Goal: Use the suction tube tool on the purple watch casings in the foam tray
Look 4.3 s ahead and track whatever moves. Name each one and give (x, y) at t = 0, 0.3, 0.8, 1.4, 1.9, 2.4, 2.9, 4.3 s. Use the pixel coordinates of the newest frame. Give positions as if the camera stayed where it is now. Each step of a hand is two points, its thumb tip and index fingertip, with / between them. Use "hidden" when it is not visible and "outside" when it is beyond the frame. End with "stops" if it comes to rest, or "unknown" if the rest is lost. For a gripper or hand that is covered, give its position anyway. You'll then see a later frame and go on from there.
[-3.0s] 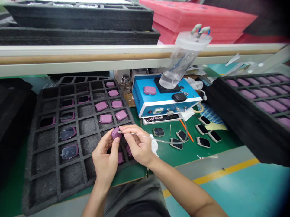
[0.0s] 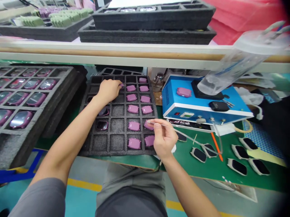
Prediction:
purple watch casing: (121, 86) (141, 121) (142, 120) (141, 119) (143, 118) stops
left hand: (122, 89)/(123, 88) (139, 122)/(140, 117) (142, 123)/(142, 119) stops

